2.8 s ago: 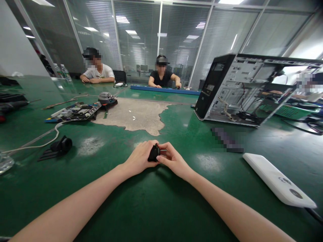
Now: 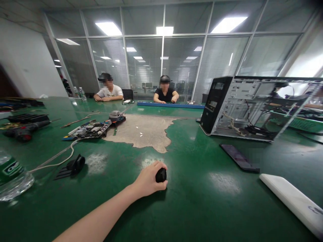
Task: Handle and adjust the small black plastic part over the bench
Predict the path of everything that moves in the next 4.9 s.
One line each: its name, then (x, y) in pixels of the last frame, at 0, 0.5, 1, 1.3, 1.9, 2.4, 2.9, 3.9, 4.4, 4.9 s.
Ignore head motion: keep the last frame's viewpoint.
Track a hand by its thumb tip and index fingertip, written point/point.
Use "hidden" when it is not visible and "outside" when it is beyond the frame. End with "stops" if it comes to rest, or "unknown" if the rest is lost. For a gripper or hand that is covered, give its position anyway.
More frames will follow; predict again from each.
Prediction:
small black plastic part: (161, 175) (161, 175) (161, 173) (156, 165) (156, 170) (157, 173) (157, 173) (160, 168) stops
left hand: (165, 183)/(168, 171) (166, 183)/(168, 171) (164, 178)/(167, 168) (160, 169)/(162, 160) (160, 177)/(161, 161) (162, 183)/(164, 161) (162, 181)/(162, 163) (164, 177)/(165, 162) stops

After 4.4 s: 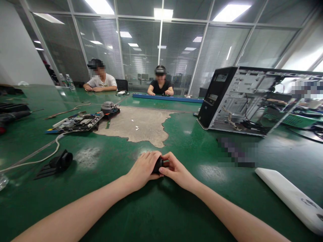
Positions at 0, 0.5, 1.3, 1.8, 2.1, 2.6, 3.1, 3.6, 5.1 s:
right hand: (160, 169)/(162, 163) (160, 167)/(160, 161) (160, 167)/(162, 162) (160, 167)/(161, 162) (160, 167)/(160, 160) (158, 166)/(160, 160) (158, 169)/(159, 163) (158, 167)/(159, 162) (166, 159)/(168, 154)

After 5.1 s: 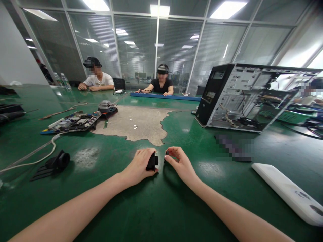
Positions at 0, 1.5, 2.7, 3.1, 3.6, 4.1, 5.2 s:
right hand: (164, 157)/(167, 152) (156, 162)/(157, 161) (157, 163)/(158, 159) (156, 167)/(157, 161) stops

